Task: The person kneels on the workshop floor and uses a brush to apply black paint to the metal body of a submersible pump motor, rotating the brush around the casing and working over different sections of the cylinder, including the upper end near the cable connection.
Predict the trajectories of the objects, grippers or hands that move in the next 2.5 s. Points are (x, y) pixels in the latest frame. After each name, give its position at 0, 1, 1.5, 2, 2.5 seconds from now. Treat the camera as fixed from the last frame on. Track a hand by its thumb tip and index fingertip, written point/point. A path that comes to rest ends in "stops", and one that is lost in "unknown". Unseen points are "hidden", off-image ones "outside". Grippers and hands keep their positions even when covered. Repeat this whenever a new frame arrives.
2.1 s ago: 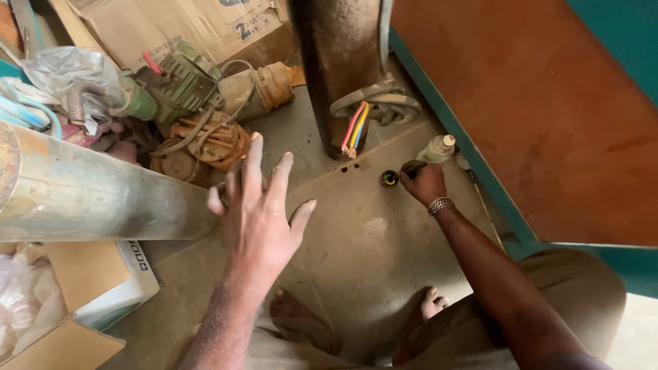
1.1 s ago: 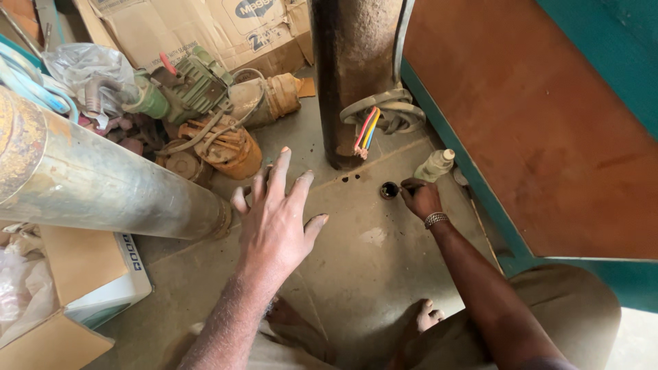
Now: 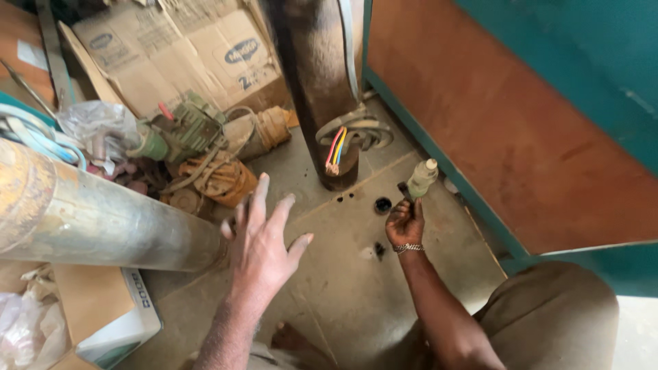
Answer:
thin long-handled paintbrush: (407, 195) outside (311, 38) (315, 36) outside
left hand: (308, 243)/(292, 197) (326, 284)/(325, 233) stops
right hand: (422, 192)/(409, 198) outside (274, 17)/(264, 9) (289, 14)/(272, 5) outside

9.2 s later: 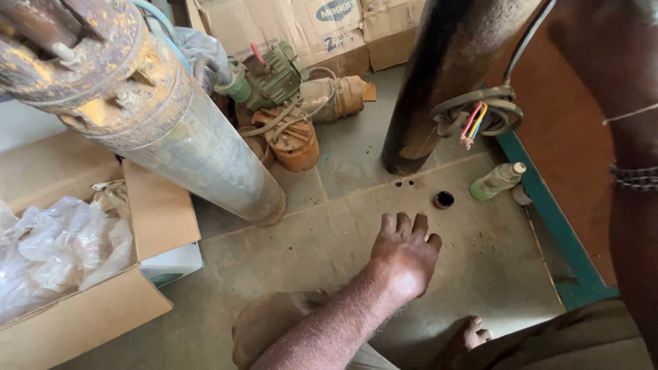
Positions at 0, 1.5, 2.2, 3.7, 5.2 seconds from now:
thin long-handled paintbrush: hidden (579, 63) hidden (543, 6) outside
left hand: (415, 267)/(425, 240) (397, 274)/(408, 242) (398, 290)/(408, 235) (398, 282)/(410, 230) (392, 283)/(404, 229)
right hand: outside (577, 14)/(569, 28) (554, 22)/(539, 12) outside/(559, 11) outside

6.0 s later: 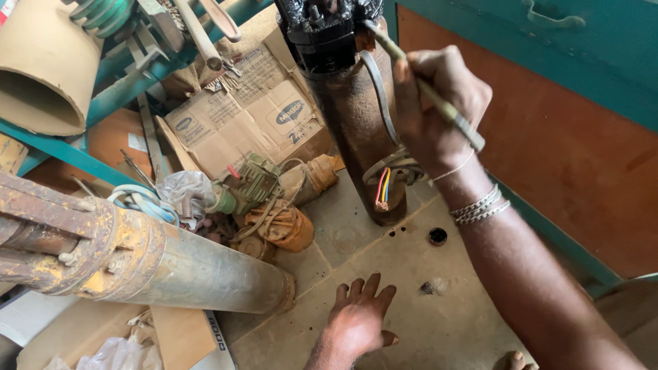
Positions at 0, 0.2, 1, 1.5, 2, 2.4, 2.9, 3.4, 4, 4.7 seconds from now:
thin long-handled paintbrush: (424, 84) (426, 91) (390, 100) (406, 89) outside outside (453, 5) outside outside outside
left hand: (392, 344)/(390, 288) (389, 346)/(387, 288) (395, 344)/(392, 289) (389, 343)/(387, 292) (377, 336)/(380, 283) (381, 312)/(377, 289) (377, 312)/(372, 293) (384, 321)/(377, 306) (400, 318)/(393, 304) (417, 334)/(407, 311)
right hand: (405, 66)/(416, 76) (405, 65)/(416, 80) (375, 85)/(394, 105) (389, 76)/(396, 83) outside outside (436, 2)/(427, 15) outside outside outside/(385, 8)

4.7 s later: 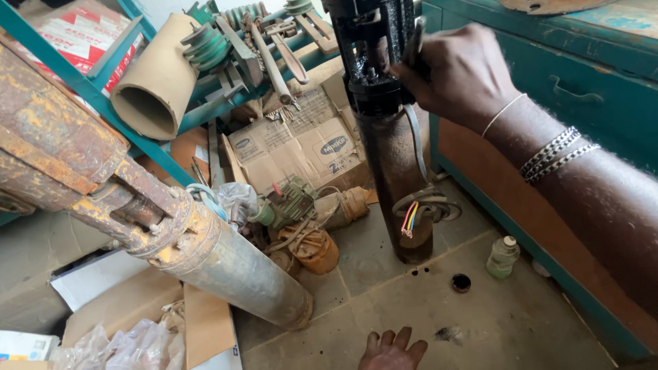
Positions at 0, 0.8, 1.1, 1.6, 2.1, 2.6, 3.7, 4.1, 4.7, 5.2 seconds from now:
thin long-handled paintbrush: (413, 53) (487, 77) (455, 133) (446, 140) (428, 156) (425, 168) (394, 179) (397, 176) (572, 190) (486, 280)
left hand: outside/(421, 348) outside/(421, 346) outside/(422, 344) outside/(425, 344) outside/(425, 341) outside/(430, 347) (431, 366)/(431, 345) (428, 367)/(431, 345) outside/(429, 353) outside/(443, 353)
right hand: (394, 67)/(425, 77) (479, 58)/(476, 77) (443, 114)/(453, 123) (432, 123)/(438, 133) (414, 137)/(425, 153) (413, 148)/(425, 165) (383, 168)/(392, 173) (388, 166)/(397, 178) (569, 195)/(574, 196) (485, 278)/(487, 274)

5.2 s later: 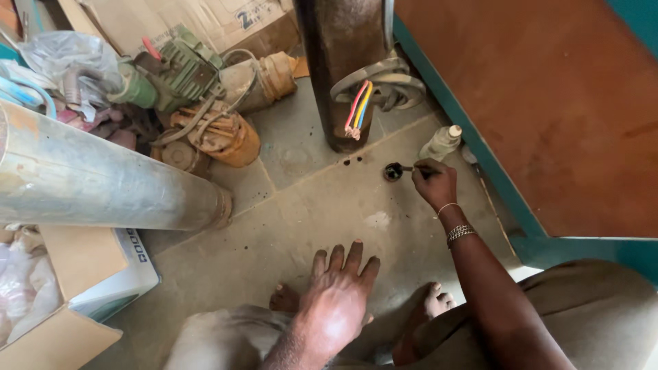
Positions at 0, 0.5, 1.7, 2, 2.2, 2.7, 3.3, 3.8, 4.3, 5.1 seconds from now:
thin long-handled paintbrush: (416, 170) (414, 176) (422, 175) (428, 177) (425, 176) (417, 186) (431, 190) (494, 113) outside outside
coiled grey cable with coloured wire ends: (377, 88) (377, 88) (377, 88) (377, 88) (377, 88) (377, 88) (377, 88) (377, 88) (377, 88) (453, 185)
left hand: (368, 314)/(372, 257) (364, 312)/(367, 253) (361, 313)/(366, 256) (360, 314)/(365, 255) (360, 312)/(365, 255) (361, 312)/(365, 254) (358, 311)/(362, 256) (358, 302)/(368, 239) (374, 174)/(372, 109) (353, 204)/(369, 28)
right hand: (416, 168)/(418, 163) (408, 176)/(410, 172) (423, 173)/(422, 171) (429, 176)/(428, 171) (424, 179)/(422, 171) (414, 189)/(410, 182) (436, 179)/(428, 185) (518, 114)/(504, 119) outside outside

